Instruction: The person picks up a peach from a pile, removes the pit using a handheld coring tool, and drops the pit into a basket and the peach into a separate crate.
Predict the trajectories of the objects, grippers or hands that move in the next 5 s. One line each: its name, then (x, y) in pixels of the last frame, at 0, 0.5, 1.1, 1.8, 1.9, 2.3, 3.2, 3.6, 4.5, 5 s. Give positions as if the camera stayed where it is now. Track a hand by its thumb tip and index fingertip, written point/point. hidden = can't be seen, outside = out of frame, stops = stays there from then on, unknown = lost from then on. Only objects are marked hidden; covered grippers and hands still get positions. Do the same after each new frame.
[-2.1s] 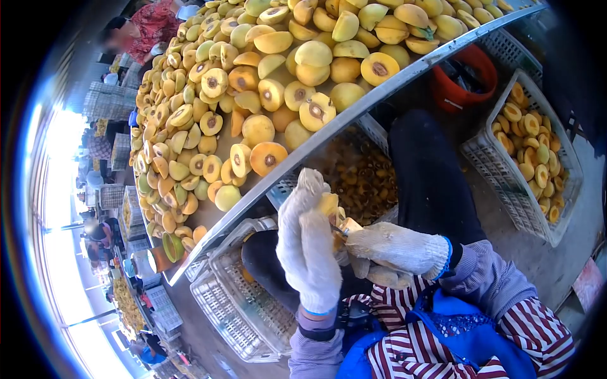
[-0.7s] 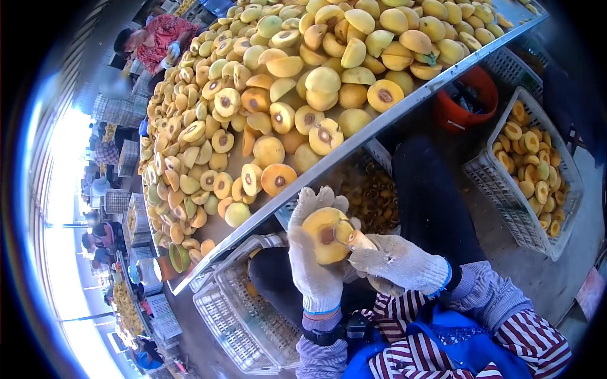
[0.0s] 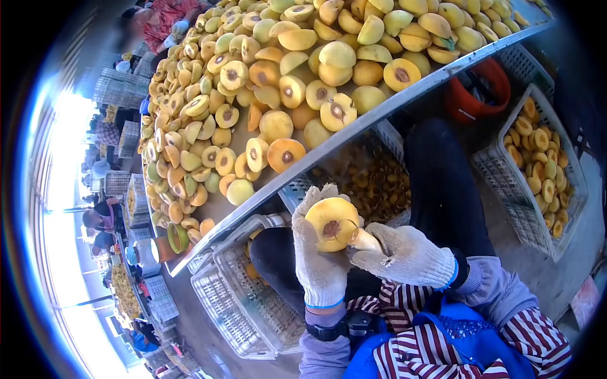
loop-bladed coring tool with wooden handle: (361, 239) (359, 246) (369, 237) (368, 237) (375, 226) (385, 219) (355, 229) (362, 218) (357, 232) (357, 234)
yellow peach half: (331, 225) (337, 233) (344, 223) (353, 217) (358, 206) (302, 194) (231, 178) (235, 180) (245, 183) (245, 183)
yellow peach half: (256, 154) (256, 154) (256, 154) (256, 154) (256, 154) (256, 154) (256, 154) (254, 154) (327, 215) (336, 219)
left hand: (290, 224)/(314, 193) (309, 249)/(305, 203) (309, 230)/(317, 182) (335, 224)/(338, 189) (354, 229)/(346, 188) (368, 222)/(373, 180) (238, 165)/(217, 145) (257, 152)/(243, 142) (297, 211)/(317, 184) (301, 232)/(311, 191)
right hand: (355, 262)/(362, 242) (349, 266)/(354, 266) (358, 257)/(357, 256) (358, 256)/(371, 278) (364, 245)/(379, 277) (377, 231)/(381, 264) (345, 247)/(353, 252) (351, 237)/(356, 240) (344, 253)/(352, 249) (348, 256)/(352, 249)

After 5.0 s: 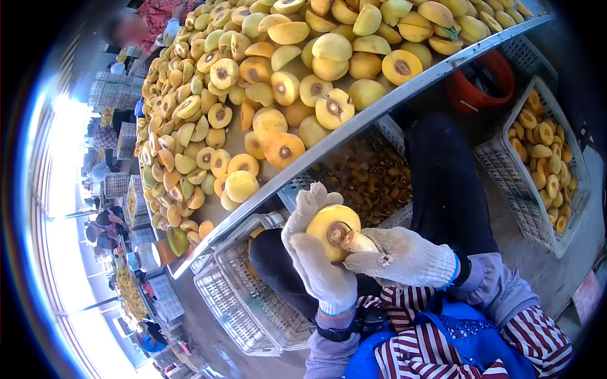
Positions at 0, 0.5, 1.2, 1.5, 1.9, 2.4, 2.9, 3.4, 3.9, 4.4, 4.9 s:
loop-bladed coring tool with wooden handle: (357, 242) (370, 240) (374, 252) (375, 263) (351, 253) (340, 248) (332, 244) (316, 256) (328, 245) (343, 243) (373, 206)
yellow peach half: (241, 186) (241, 186) (241, 186) (241, 186) (241, 186) (234, 184) (233, 259) hidden hidden hidden hidden
yellow peach half: (333, 232) (364, 220) (373, 227) (338, 217) hidden hidden hidden hidden hidden hidden hidden
pale yellow-green peach half: (230, 200) (230, 200) (230, 200) (230, 200) (230, 200) (230, 200) (230, 200) (230, 200) (231, 206) (313, 231) (335, 240)
left hand: (296, 248)/(306, 200) (339, 201)/(348, 185) (327, 216)/(367, 185) (296, 191)/(335, 172) (233, 255)/(222, 248) (246, 188)/(219, 173) (247, 259)/(212, 256) (210, 245)/(203, 240) (221, 220)/(213, 181) (272, 245)/(298, 195) (339, 248)/(329, 204)
right hand: (347, 267)/(352, 256) (365, 253)/(384, 285) (381, 245)/(377, 275) (375, 250)/(375, 273) (360, 264)/(374, 289) (342, 264)/(358, 285) (340, 266)/(350, 278) (316, 273)/(329, 279) (320, 267)/(328, 263) (334, 267)/(337, 245) (355, 234)/(351, 221)

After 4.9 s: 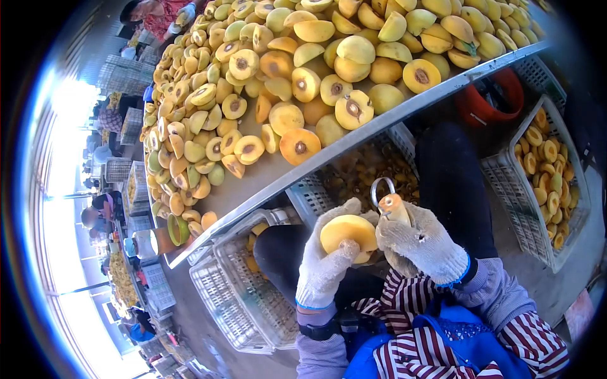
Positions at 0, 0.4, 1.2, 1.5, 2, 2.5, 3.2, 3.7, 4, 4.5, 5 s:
loop-bladed coring tool with wooden handle: (392, 206) (380, 214) (369, 237) (369, 240) (389, 234) (388, 229) (381, 231) (348, 249) (354, 229) (361, 248) (359, 249)
pale yellow-green peach half: (348, 238) (340, 225) (337, 227) (343, 226) (362, 224) (360, 215) (262, 249) hidden hidden hidden hidden
small orange peach half: (233, 166) (233, 166) (233, 166) (233, 166) (233, 166) (233, 166) (233, 166) (233, 166) (237, 169) (252, 196) (318, 232)
left hand: (355, 245)/(345, 202) (343, 228)/(329, 196) (306, 234)/(313, 195) (326, 245)/(309, 200) (384, 246)/(365, 213) (347, 200)/(347, 171) (240, 246)/(240, 228) (219, 202)/(205, 190) (235, 172)/(223, 158) (247, 202)/(233, 183) (269, 235)/(300, 195)
right hand: (375, 231)/(368, 219) (359, 237)/(374, 208) (358, 266)/(362, 241) (356, 259)/(357, 262) (373, 262)/(377, 273) (374, 258)/(379, 263) (371, 261)/(380, 260) (340, 273)/(351, 270) (345, 250)/(352, 249) (359, 266)/(354, 262) (350, 276)/(358, 255)

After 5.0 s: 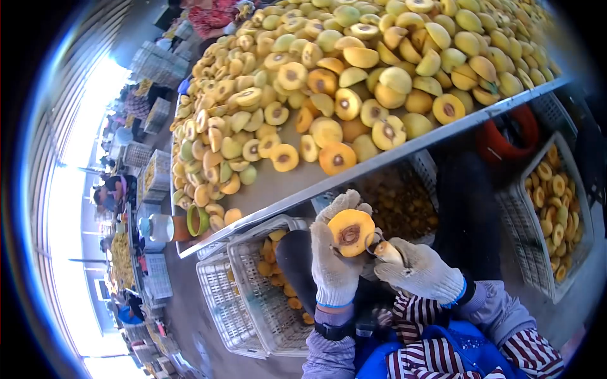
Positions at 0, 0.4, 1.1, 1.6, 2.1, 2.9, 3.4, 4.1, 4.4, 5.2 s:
loop-bladed coring tool with wooden handle: (385, 251) (389, 254) (405, 258) (403, 260) (404, 242) (389, 244) (394, 242) (400, 242) (402, 242) (419, 223)
small orange peach half: (351, 232) (377, 238) (407, 237) (411, 240) (261, 243) hidden hidden hidden hidden hidden
golden peach half: (285, 157) (285, 157) (285, 157) (285, 157) (285, 157) (316, 193) (374, 228) (383, 226) (390, 225) (372, 245)
left hand: (312, 226)/(340, 198) (350, 238)/(362, 205) (400, 246)/(405, 213) (384, 224)/(412, 211) (265, 232)/(260, 226) (312, 189)/(311, 172) (337, 216)/(362, 195) (350, 219)/(368, 191) (376, 218)/(378, 191) (380, 249)/(369, 224)
right hand: (375, 274)/(382, 258) (380, 273)/(378, 251) (401, 275)/(404, 295) (411, 272)/(405, 292) (406, 270)/(407, 283) (380, 268)/(388, 274) (382, 262)/(380, 252) (388, 259)/(384, 256) (386, 257)/(389, 266) (402, 241)/(401, 237)

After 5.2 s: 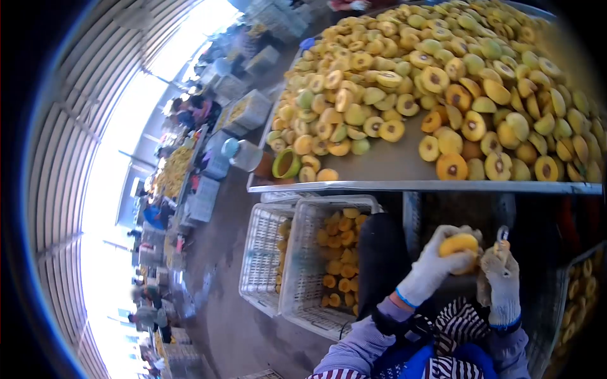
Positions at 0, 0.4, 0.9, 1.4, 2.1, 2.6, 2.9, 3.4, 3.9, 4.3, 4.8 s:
loop-bladed coring tool with wooden handle: (502, 248) (469, 266) (479, 265) (494, 272) (497, 269) (494, 274) (495, 267) (485, 262) (482, 256) stops
golden peach half: (459, 251) (459, 242) (481, 244) (506, 249) (501, 242) (490, 252) hidden hidden hidden hidden hidden
large orange peach half: (451, 168) (451, 168) (451, 168) (451, 168) (451, 168) (451, 168) (451, 168) (453, 159) (452, 160) (461, 223) (474, 240)
left hand: (467, 256)/(465, 233) (447, 223)/(460, 211) (476, 239)/(478, 213) (508, 258)/(512, 232) (514, 247)/(517, 226) (487, 214)/(512, 223) (370, 202)/(363, 194) (455, 157)/(437, 139) (455, 156)/(443, 149) (459, 205)/(469, 195) (469, 227)/(473, 205)
right hand: (484, 257)/(483, 255) (456, 279)/(461, 269) (468, 272)/(459, 273) (488, 281)/(489, 308) (506, 274)/(506, 299) (500, 274)/(491, 302) (504, 270)/(499, 305) (491, 273)/(479, 288) (476, 265)/(467, 281) (463, 272)/(466, 271) (470, 266)/(464, 262)

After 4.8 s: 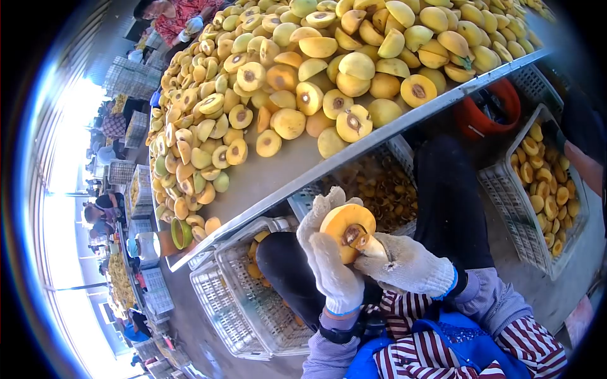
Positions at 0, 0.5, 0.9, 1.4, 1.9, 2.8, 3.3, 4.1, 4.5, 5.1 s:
loop-bladed coring tool with wooden handle: (368, 244) (393, 221) (372, 250) (367, 247) (376, 246) (377, 243) (378, 244) (380, 246) (384, 244) (388, 266)
large orange peach half: (347, 232) (349, 237) (331, 232) (338, 234) (352, 228) (353, 217) (363, 218) (377, 220) (386, 223) (378, 230)
left hand: (312, 241)/(319, 200) (362, 239)/(325, 203) (326, 233)/(321, 201) (295, 235)/(318, 202) (352, 250)/(329, 208) (352, 224)/(340, 198) (365, 241)/(341, 209) (384, 221)/(380, 189) (364, 219)/(379, 188) (340, 210)/(374, 189)
right hand: (356, 263)/(355, 255) (375, 247)/(371, 241) (360, 272)/(359, 262) (357, 276)/(358, 261) (365, 266)/(373, 283) (377, 256)/(379, 274) (384, 238)/(381, 266) (387, 241)/(396, 271) (394, 248)/(395, 272) (395, 271)/(392, 292)

